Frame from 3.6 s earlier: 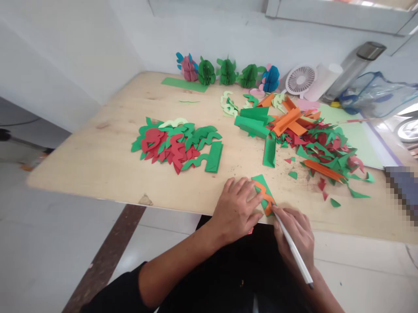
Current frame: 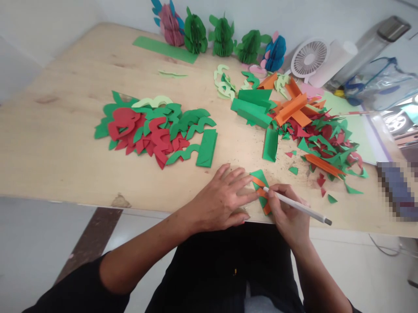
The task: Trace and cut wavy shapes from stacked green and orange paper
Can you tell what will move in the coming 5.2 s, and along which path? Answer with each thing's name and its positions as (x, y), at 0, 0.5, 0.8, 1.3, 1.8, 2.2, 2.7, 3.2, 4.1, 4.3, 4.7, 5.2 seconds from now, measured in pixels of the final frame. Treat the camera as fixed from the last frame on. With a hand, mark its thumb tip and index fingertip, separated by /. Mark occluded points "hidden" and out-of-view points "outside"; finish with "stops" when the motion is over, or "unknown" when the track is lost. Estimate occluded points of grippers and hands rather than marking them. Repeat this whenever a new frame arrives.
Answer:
white marker pen: (297, 205) (297, 205) (295, 206) (293, 205) (304, 222) (295, 230) (295, 232) (306, 224) (300, 222) stops
left hand: (248, 217)/(260, 196) (248, 217)/(260, 196) (248, 216)/(259, 195) (248, 217)/(258, 195) (249, 216)/(258, 197) (249, 217)/(259, 197) (256, 234)/(266, 210) (254, 232)/(267, 209) unknown
right hand: (270, 191)/(270, 195) (270, 192)/(270, 195) (269, 193)/(269, 197) (265, 194)/(264, 198) (277, 202)/(272, 197) (275, 207)/(269, 200) (274, 207)/(268, 200) (277, 206)/(271, 204) (271, 204)/(267, 205) stops

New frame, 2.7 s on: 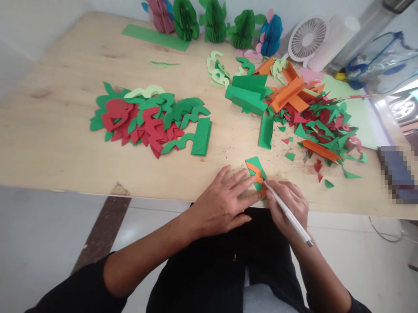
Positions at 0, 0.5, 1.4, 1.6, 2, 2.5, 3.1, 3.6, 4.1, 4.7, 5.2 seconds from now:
white marker pen: (288, 214) (299, 206) (293, 204) (292, 204) (292, 204) (293, 204) (300, 207) (301, 209) (302, 211) (301, 213) (302, 205)
right hand: (268, 191)/(262, 185) (271, 190)/(265, 189) (265, 188)/(261, 189) (265, 188)/(261, 189) (265, 188)/(261, 190) (266, 188)/(262, 189) (273, 189)/(268, 191) (274, 191)/(269, 194) (273, 192)/(270, 196) (271, 195)/(268, 199) (270, 194)/(267, 200)

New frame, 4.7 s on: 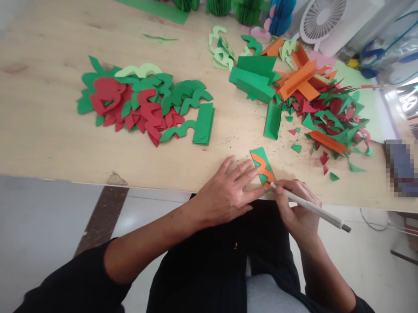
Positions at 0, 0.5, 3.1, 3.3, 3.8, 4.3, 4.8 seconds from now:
white marker pen: (310, 206) (310, 198) hidden (380, 212) (281, 182) (270, 165) (264, 160)
orange wavy paper template: (263, 170) (262, 170) (280, 178) (279, 178) (279, 180) (277, 180) (277, 191)

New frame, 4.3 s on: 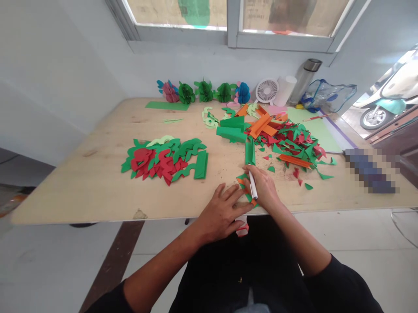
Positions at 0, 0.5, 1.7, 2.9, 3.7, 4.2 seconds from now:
white marker pen: (252, 183) (247, 181) (267, 174) (291, 161) (277, 174) (283, 185)
orange wavy paper template: (247, 189) (250, 197) (253, 184) (244, 186) stops
folded green paper strip: (245, 186) (245, 187) (258, 171) (268, 164) (261, 154) (262, 159)
left hand: (245, 222)/(255, 206) (244, 222)/(254, 206) (248, 187)/(250, 180) (261, 167)/(262, 173) (255, 157)/(257, 162) (256, 163)/(258, 170)
right hand: (246, 180)/(242, 170) (247, 175)/(240, 169) (266, 167)/(270, 161) (283, 152)/(288, 149) (267, 162)/(271, 159) (266, 166)/(271, 164)

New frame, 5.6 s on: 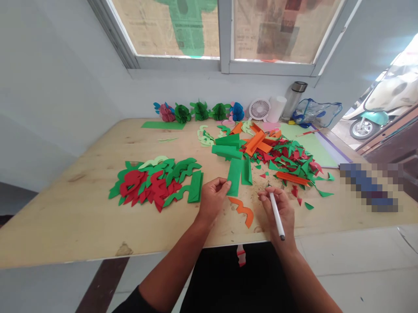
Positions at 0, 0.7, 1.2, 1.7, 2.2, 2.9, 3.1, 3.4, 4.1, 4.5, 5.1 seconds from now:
folded green paper strip: (234, 177) (218, 187) (218, 187) (215, 175) stops
folded green paper strip: (246, 171) (246, 171) (246, 171) (246, 171) (246, 171) (249, 170) (249, 170) (249, 170) (249, 170) (250, 170) (242, 159)
flat stack of folded green paper: (195, 187) (197, 186) (200, 166) (198, 163) stops
left hand: (231, 183)/(232, 188) (188, 200)/(195, 191) (205, 179)/(207, 177) (219, 188)/(222, 187) (246, 173)/(246, 177) (246, 173)/(246, 176) (247, 171)/(246, 173) (248, 168)/(246, 172) (248, 171)/(246, 172) (242, 172)/(243, 175) (232, 166)/(234, 170)

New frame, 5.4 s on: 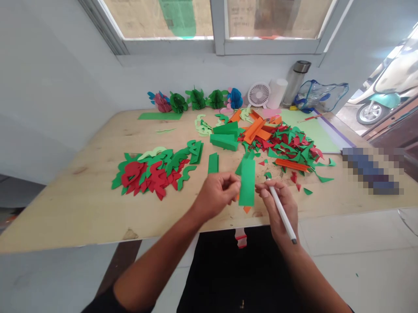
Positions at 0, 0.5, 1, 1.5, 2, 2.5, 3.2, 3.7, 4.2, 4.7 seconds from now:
white marker pen: (282, 213) (263, 253) (254, 221) (254, 218) (254, 225) (268, 222) (256, 230) (263, 220) (248, 225) (251, 227)
orange wavy paper template: (247, 209) (247, 209) (239, 195) (237, 192) (235, 191) (238, 194) (231, 192) (245, 197) (228, 195) (230, 195)
folded green paper strip: (248, 183) (236, 228) (214, 216) (214, 214) (224, 204) (232, 199) (228, 202) (234, 197) stops
left hand: (238, 184)/(238, 191) (235, 220)/(235, 222) (216, 210)/(216, 209) (215, 207)/(216, 206) (227, 194)/(227, 196) (235, 190)/(233, 190) (230, 192)/(231, 192) (233, 195)/(228, 193) (235, 192)/(232, 192) (233, 193)/(234, 195)
right hand: (263, 190)/(265, 186) (244, 225)/(245, 223) (251, 209)/(245, 206) (250, 201)/(246, 203) (251, 203)/(242, 202) (254, 199)/(253, 199) (248, 207)/(242, 208) (249, 197)/(250, 198) (244, 206)/(234, 206) (247, 209)/(238, 210)

